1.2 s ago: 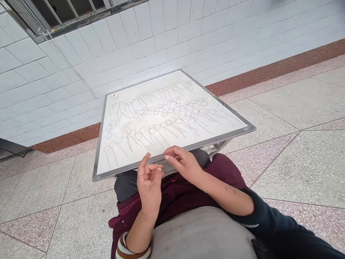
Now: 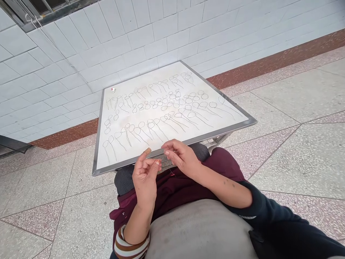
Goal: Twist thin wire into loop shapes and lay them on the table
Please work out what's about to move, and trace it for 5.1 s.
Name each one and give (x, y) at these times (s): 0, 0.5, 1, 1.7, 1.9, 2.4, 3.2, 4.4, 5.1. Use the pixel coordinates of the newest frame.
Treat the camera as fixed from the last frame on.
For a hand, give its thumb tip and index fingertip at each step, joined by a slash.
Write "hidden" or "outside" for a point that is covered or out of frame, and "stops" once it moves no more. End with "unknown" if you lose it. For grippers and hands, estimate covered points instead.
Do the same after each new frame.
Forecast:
thin wire loop with twisted stem: (161, 158) (157, 161) (156, 157) (144, 157) (141, 159) (136, 162) (142, 161) (150, 167) (163, 152)
left hand: (158, 161)/(149, 150) (154, 160)/(145, 149) (159, 160)/(146, 148) (143, 158)/(130, 149) (138, 159)/(124, 150) (131, 162)/(117, 154) (144, 163)/(127, 153) (150, 167)/(133, 152) (162, 169)/(150, 152)
right hand: (164, 154)/(161, 152) (159, 162)/(160, 165) (158, 161)/(161, 163) (151, 170)/(155, 172) (151, 175)/(154, 177) (149, 182)/(152, 184) (152, 177)/(153, 178) (153, 161)/(148, 154) (161, 147)/(163, 148)

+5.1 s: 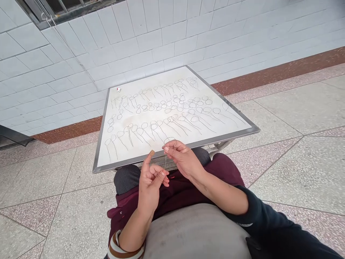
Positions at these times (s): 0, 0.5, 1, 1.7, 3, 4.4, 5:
thin wire loop with twisted stem: (166, 153) (173, 151) (171, 152) (126, 152) (120, 140) stops
thin wire loop with twisted stem: (111, 129) (111, 129) (111, 129) (111, 129) (111, 129) hidden (159, 143)
left hand: (164, 170)/(152, 153) (173, 176)/(164, 159) (166, 175)/(155, 156) (128, 160)/(118, 154) (123, 160)/(121, 154) unknown
right hand: (165, 148)/(166, 149) (171, 143)/(174, 143) (169, 150)/(170, 149) (161, 161)/(158, 161) (159, 168)/(160, 169) (159, 175)/(160, 175) (169, 137)/(164, 139)

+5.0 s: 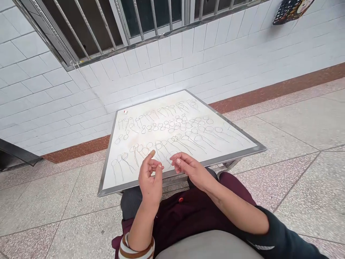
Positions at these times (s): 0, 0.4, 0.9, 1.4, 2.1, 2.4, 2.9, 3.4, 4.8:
thin wire loop with twisted stem: (167, 165) (182, 172) (184, 173) (181, 173) (180, 174) (180, 175) (179, 180) (183, 185) (182, 174)
left hand: (160, 164)/(153, 152) (174, 172)/(167, 159) (180, 176)/(167, 159) (178, 174)/(169, 162) (175, 173)/(165, 161) (175, 174)/(166, 161) (171, 178)/(164, 164) (178, 187)/(174, 169) (174, 169)/(169, 158)
right hand: (175, 159)/(171, 160) (187, 163)/(182, 166) (187, 167)/(184, 169) (184, 171)/(179, 171) (181, 173)/(178, 174) (183, 171)/(178, 172) (189, 176)/(179, 174) (188, 184)/(180, 181) (188, 176)/(186, 175)

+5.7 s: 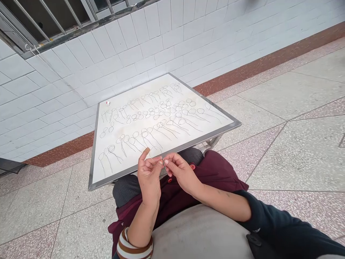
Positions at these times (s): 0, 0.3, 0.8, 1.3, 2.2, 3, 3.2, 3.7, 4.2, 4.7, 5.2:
thin wire loop with twisted stem: (161, 158) (161, 158) (151, 158) (150, 163) (153, 160) (152, 161) (152, 161) (146, 163) (142, 167) (138, 167) (137, 167)
left hand: (161, 160)/(148, 149) (162, 160)/(149, 149) (151, 158)/(139, 149) (150, 160)/(138, 150) (154, 161)/(144, 151) (152, 162)/(143, 152) (151, 163)/(143, 153) (143, 161)/(135, 152) (138, 164)/(129, 155) (133, 164)/(124, 155) (133, 164)/(123, 155)
right hand: (166, 160)/(164, 163) (165, 161)/(165, 163) (164, 167)/(159, 167) (165, 174)/(156, 171) (161, 168)/(154, 167) (156, 167)/(155, 173) (156, 169)/(154, 174) (159, 175)/(155, 178) (161, 179)/(156, 181) (161, 180)/(158, 185) (163, 170)/(157, 181)

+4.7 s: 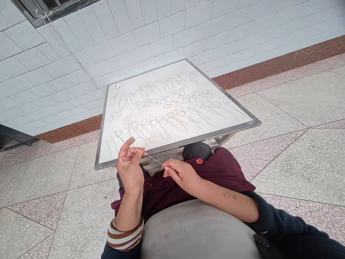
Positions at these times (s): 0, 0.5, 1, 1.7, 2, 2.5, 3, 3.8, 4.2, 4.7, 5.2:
thin wire loop with twisted stem: (146, 152) (145, 152) (148, 152) (149, 153) (149, 153) (158, 156) (161, 159) (168, 159) (166, 154) (165, 156) (167, 160)
left hand: (142, 148)/(133, 139) (142, 148)/(132, 138) (146, 148)/(137, 138) (146, 149)/(138, 139) (146, 149)/(138, 139) (157, 154)/(149, 142) (159, 156)/(152, 144) (165, 160)/(155, 146) (163, 156)/(155, 145) stops
right hand: (167, 168)/(164, 172) (172, 158)/(163, 168) (169, 164)/(164, 170) (168, 165)/(168, 171) (168, 165)/(167, 171) (163, 162)/(159, 169) (165, 163)/(160, 164) (170, 152)/(169, 156) (170, 149)/(167, 149) stops

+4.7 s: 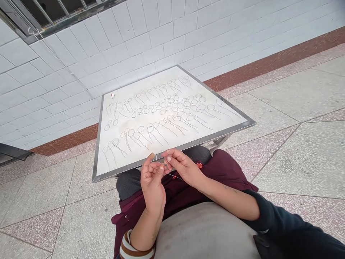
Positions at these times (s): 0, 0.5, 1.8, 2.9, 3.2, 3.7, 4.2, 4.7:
thin wire loop with twisted stem: (164, 165) (166, 169) (169, 174) (168, 175) (168, 175) (162, 170) (165, 173) (165, 173)
right hand: (167, 157)/(163, 157) (169, 159)/(164, 157) (163, 161)/(164, 162) (164, 158)/(161, 158) (163, 158)/(160, 160) (169, 149)/(163, 149) (165, 157)/(162, 158) (165, 155)/(161, 155)

